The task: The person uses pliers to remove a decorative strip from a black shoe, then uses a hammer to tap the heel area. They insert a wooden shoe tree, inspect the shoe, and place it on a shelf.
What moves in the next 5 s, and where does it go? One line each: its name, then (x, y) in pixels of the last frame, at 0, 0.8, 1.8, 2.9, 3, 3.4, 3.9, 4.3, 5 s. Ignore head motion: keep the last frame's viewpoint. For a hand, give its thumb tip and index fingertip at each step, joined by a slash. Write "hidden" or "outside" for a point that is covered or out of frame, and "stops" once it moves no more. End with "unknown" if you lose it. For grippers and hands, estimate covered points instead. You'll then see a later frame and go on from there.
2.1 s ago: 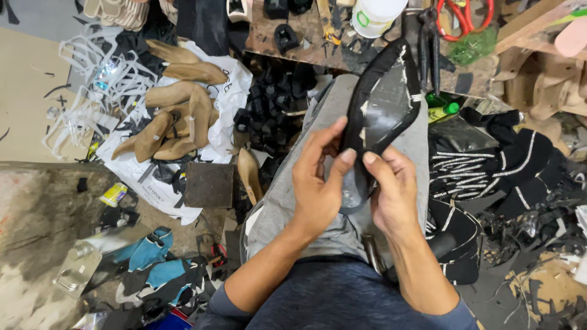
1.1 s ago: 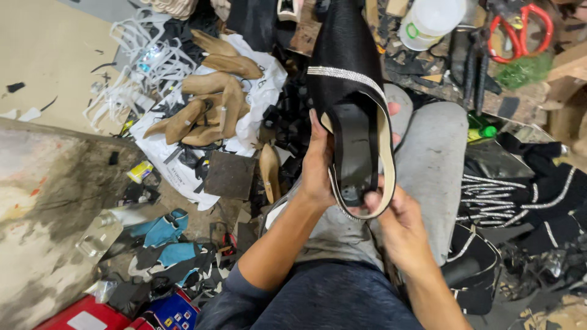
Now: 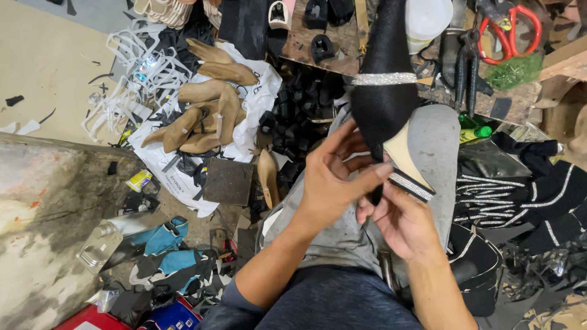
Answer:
black pointed shoe with rhinestone strap: (385, 105) (354, 95) (314, 81) (343, 114) (340, 114) (367, 98) (361, 96) (370, 101) (456, 114)
left hand: (382, 169)/(363, 117) (347, 151)/(345, 112) (293, 106)/(317, 87) (343, 132)/(365, 134) (340, 133)/(364, 135) (333, 118)/(354, 105) (366, 140)/(334, 93) (371, 152)/(339, 90) (409, 187)/(400, 178)
right hand: (386, 184)/(371, 175) (370, 205)/(392, 184) (384, 186)/(385, 176) (356, 189)/(355, 182) (355, 189)/(353, 181) (385, 190)/(355, 185) (387, 186)/(367, 182) (398, 183)/(382, 193) (413, 172)/(426, 163)

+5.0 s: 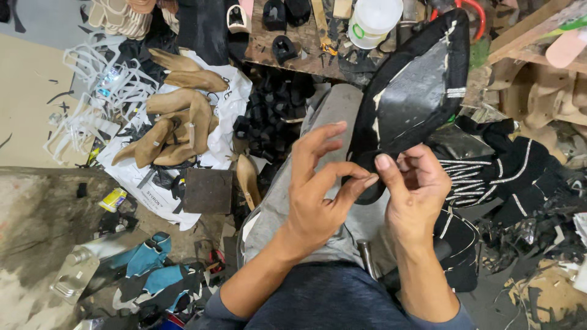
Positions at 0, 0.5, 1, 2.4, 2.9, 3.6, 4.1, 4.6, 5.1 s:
black pointed shoe with rhinestone strap: (408, 101) (424, 102) (385, 116) (338, 113) (492, 106) outside outside stops
hammer with black handle: (439, 250) (439, 250) (439, 250) (439, 250) hidden hidden hidden hidden (466, 129)
left hand: (372, 175)/(362, 168) (371, 178)/(366, 171) (364, 159)/(344, 111) (313, 120)/(378, 122) (379, 122)/(383, 95) (337, 129)/(333, 101) (327, 136)/(323, 111) (330, 137)/(323, 106) (334, 142)/(325, 106)
right hand: (377, 161)/(388, 151) (382, 167)/(394, 153) (365, 167)/(373, 159) (394, 238)/(408, 236) (471, 173)/(481, 161) outside (463, 167)/(456, 161) (393, 257)/(391, 249) (455, 148)/(482, 129)

